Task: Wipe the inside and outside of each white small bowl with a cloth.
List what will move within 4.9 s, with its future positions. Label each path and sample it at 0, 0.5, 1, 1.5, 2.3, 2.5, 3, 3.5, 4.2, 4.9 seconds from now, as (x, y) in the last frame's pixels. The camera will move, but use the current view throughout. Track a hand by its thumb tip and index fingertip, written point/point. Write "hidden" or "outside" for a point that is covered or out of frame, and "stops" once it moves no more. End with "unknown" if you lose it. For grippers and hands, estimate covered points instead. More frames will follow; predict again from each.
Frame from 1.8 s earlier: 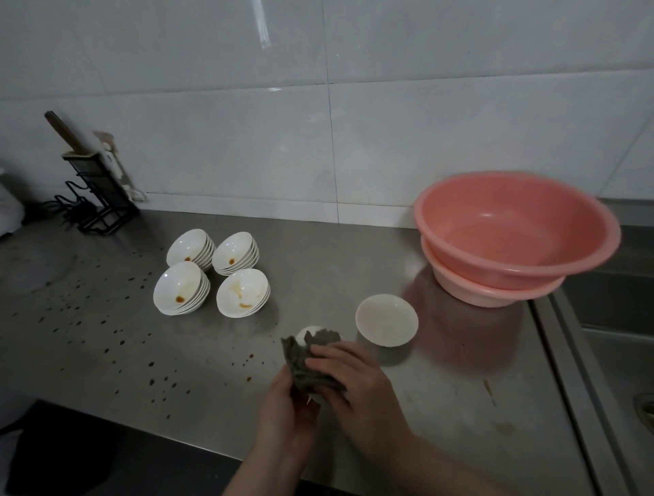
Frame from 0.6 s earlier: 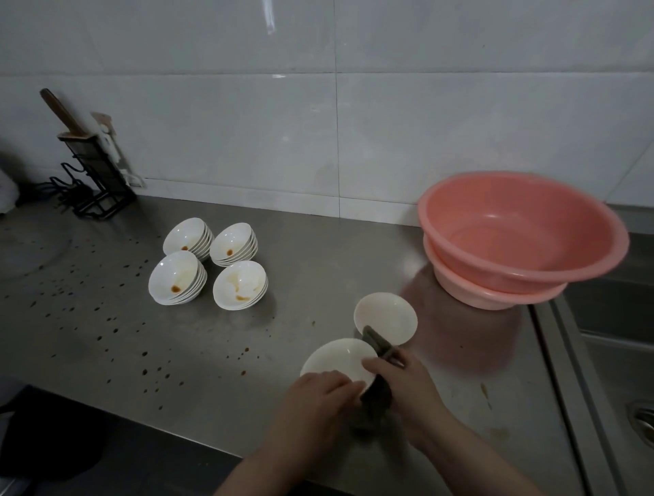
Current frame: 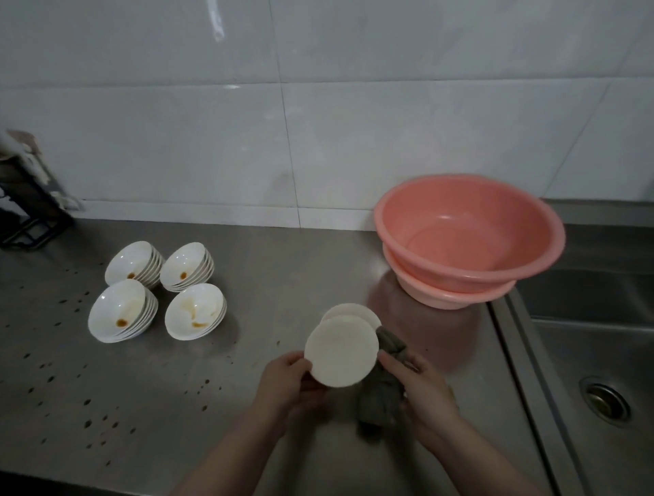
grey-green cloth: (380, 387) (391, 375) (308, 379) (230, 353) (265, 360) (313, 362) (317, 414) (309, 433) (343, 389) (334, 400)
small white bowl: (341, 351) (347, 332) stops
small white bowl: (194, 311) (194, 311) (194, 311) (194, 311) (215, 310) (258, 353) (300, 437) (298, 431) (302, 432) (290, 413)
left hand: (308, 368)/(319, 360) (322, 345)/(324, 340) (249, 377)/(249, 373) (173, 319)/(164, 322) (189, 324)/(180, 318) (227, 364)/(222, 356) (275, 437)/(280, 434) (268, 433)/(278, 437) (310, 450)/(309, 424) (261, 410)/(281, 398)
right hand: (375, 358)/(382, 364) (395, 351)/(394, 350) (314, 367)/(303, 355) (236, 341)/(234, 329) (270, 345)/(271, 332) (317, 348)/(319, 334) (315, 431)/(311, 408) (310, 426)/(299, 416) (344, 383)/(338, 364) (324, 369)/(317, 360)

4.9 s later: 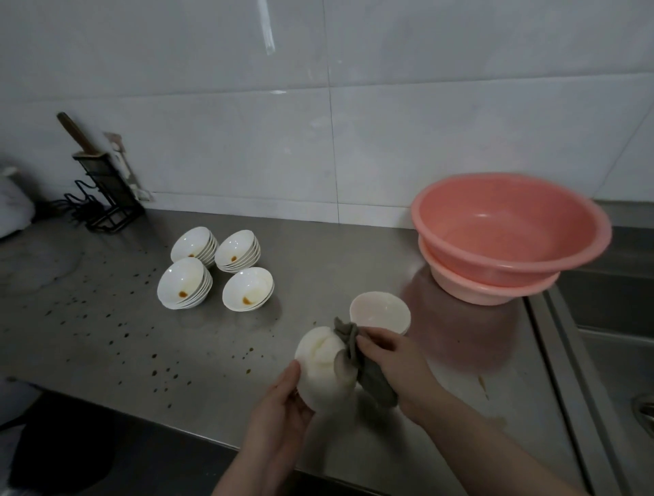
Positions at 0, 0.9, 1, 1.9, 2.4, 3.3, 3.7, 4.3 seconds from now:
grey-green cloth: (366, 366) (345, 336) (349, 338) (356, 352) (393, 384) (405, 358) (323, 325) (266, 315)
small white bowl: (326, 369) (325, 361) (320, 357) (326, 341) (360, 353) (378, 313) stops
left hand: (301, 365)/(318, 360) (297, 359)/(317, 349) (292, 356)/(312, 347) (328, 354)/(338, 355) (338, 362)/(323, 336) (357, 325)/(353, 304) (268, 325)/(271, 313) (236, 293)/(222, 292)
right hand: (358, 338)/(352, 330) (341, 325)/(336, 312) (349, 328)/(343, 311) (350, 322)/(343, 323) (385, 362)/(387, 356) (414, 339)/(404, 331) (320, 330)/(324, 314) (265, 319)/(265, 304)

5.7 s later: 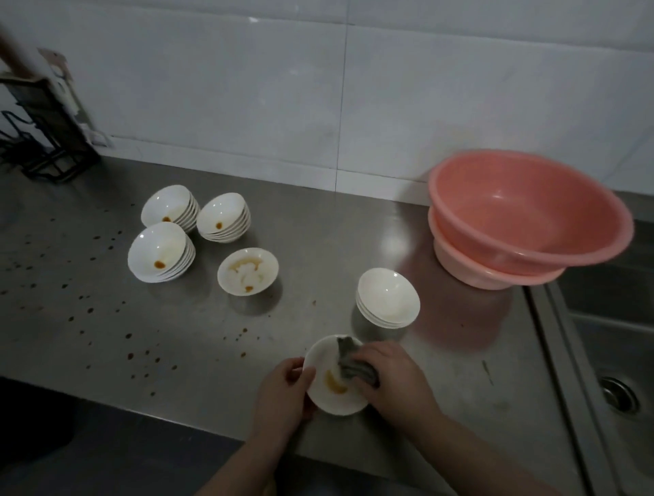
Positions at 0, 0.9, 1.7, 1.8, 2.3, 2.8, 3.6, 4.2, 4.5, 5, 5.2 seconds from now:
grey-green cloth: (356, 363) (319, 364) (379, 353) (378, 344) (356, 343) (296, 304) (329, 288) (340, 299) (321, 324) (349, 342) (361, 347)
small white bowl: (338, 374) (332, 376) (331, 361) (327, 354) (311, 333) (300, 323) (306, 319) (303, 310) (291, 296) (322, 317) (342, 311)
left hand: (313, 367)/(314, 366) (305, 366)/(312, 387) (362, 379)/(360, 367) (348, 359)/(353, 356) (284, 323)/(302, 323) (286, 302)/(303, 299) (273, 301)/(294, 301) (270, 293)/(288, 291) (261, 285)/(281, 281) (335, 348)/(344, 338) (327, 310)/(315, 287)
right hand: (354, 378)/(349, 359) (329, 380)/(314, 355) (374, 353)/(376, 337) (375, 347)/(377, 332) (348, 308)/(344, 304) (303, 317)/(292, 295) (334, 294)/(325, 275) (344, 294)/(340, 277) (321, 314)/(322, 299) (345, 309)/(344, 306) (371, 310)/(366, 302)

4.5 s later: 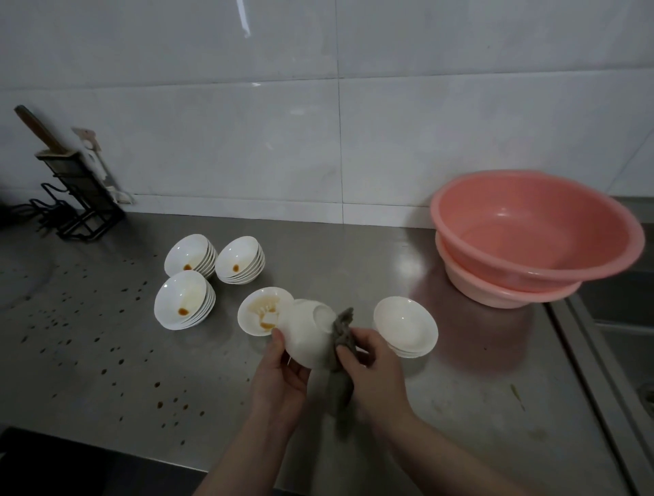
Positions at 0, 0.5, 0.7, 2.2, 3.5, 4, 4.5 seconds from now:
grey-green cloth: (340, 360) (370, 377) (382, 381) (396, 337) (346, 394) (333, 419) (328, 416)
small white bowl: (309, 333) (341, 352) (360, 345) (407, 321) stops
small white bowl: (265, 311) (265, 311) (265, 311) (265, 311) (336, 404) (329, 405) (327, 404)
left hand: (280, 327)/(298, 320) (355, 385)/(364, 373) (345, 347)/(331, 324) (335, 323)/(331, 320) (309, 413)/(323, 418) (300, 413)/(313, 421) (297, 414)/(306, 421)
right hand: (339, 351)/(339, 336) (363, 343)/(361, 340) (388, 342)/(383, 334) (388, 340)/(391, 317) (350, 416)/(345, 399) (340, 412)/(327, 406) (343, 416)/(326, 407)

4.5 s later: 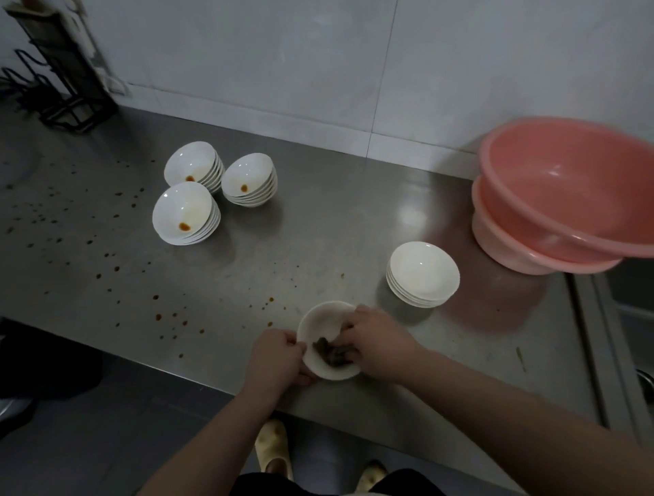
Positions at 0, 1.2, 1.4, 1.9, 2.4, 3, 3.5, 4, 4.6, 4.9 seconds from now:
grey-green cloth: (331, 352) (406, 300) (386, 291) (327, 257) (330, 236) (387, 233) (389, 276) (444, 315) (478, 292) (452, 287)
small white bowl: (332, 341) (336, 308) (340, 297) (328, 273) (330, 267) (340, 252) (355, 262) (408, 285) (425, 266) (421, 267)
left hand: (300, 345)/(309, 353) (300, 298)/(316, 294) (302, 287)/(319, 282) (311, 261)/(331, 251) (312, 249)/(333, 243) (297, 240)/(315, 232) (366, 291)/(379, 283) (371, 272)/(370, 265) (393, 266)/(400, 264) (397, 267)/(387, 265)
right hand: (347, 354)/(330, 343) (400, 275)/(397, 264) (379, 262)/(371, 256) (336, 275)/(323, 243) (337, 247)/(330, 220) (388, 238)/(385, 213) (382, 246)/(380, 246) (438, 300)/(443, 278) (485, 293)/(478, 273) (448, 288)/(461, 263)

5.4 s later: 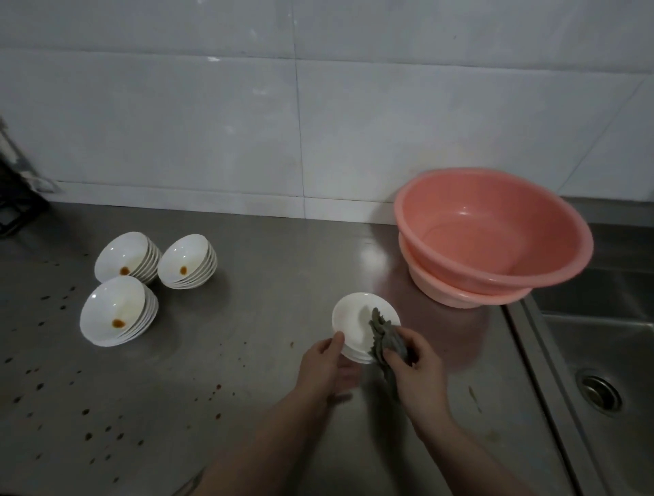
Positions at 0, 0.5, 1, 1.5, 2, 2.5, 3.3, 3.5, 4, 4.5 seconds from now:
grey-green cloth: (385, 346) (220, 325) (174, 322) (186, 318) (304, 386) (268, 420) (288, 397) (310, 375) (344, 397) (306, 352)
small white bowl: (113, 310) (113, 310) (125, 309) (125, 308) (285, 426) (288, 419) (291, 419) (291, 417) (278, 402) (282, 375)
left hand: (344, 336)/(345, 346) (117, 327)/(113, 312) (90, 321)/(80, 318) (81, 316)/(72, 307) (249, 427)/(255, 416) (248, 426)/(265, 421) (250, 421)/(265, 422) (257, 411)/(260, 394) (299, 421)/(305, 428) (254, 364)/(274, 378)
right hand: (386, 352)/(387, 330) (219, 341)/(212, 317) (174, 336)/(167, 311) (189, 329)/(174, 307) (301, 396)/(297, 377) (267, 425)/(261, 413) (310, 417)/(297, 402) (315, 385)/(309, 364) (342, 374)/(341, 369) (298, 329)/(288, 328)

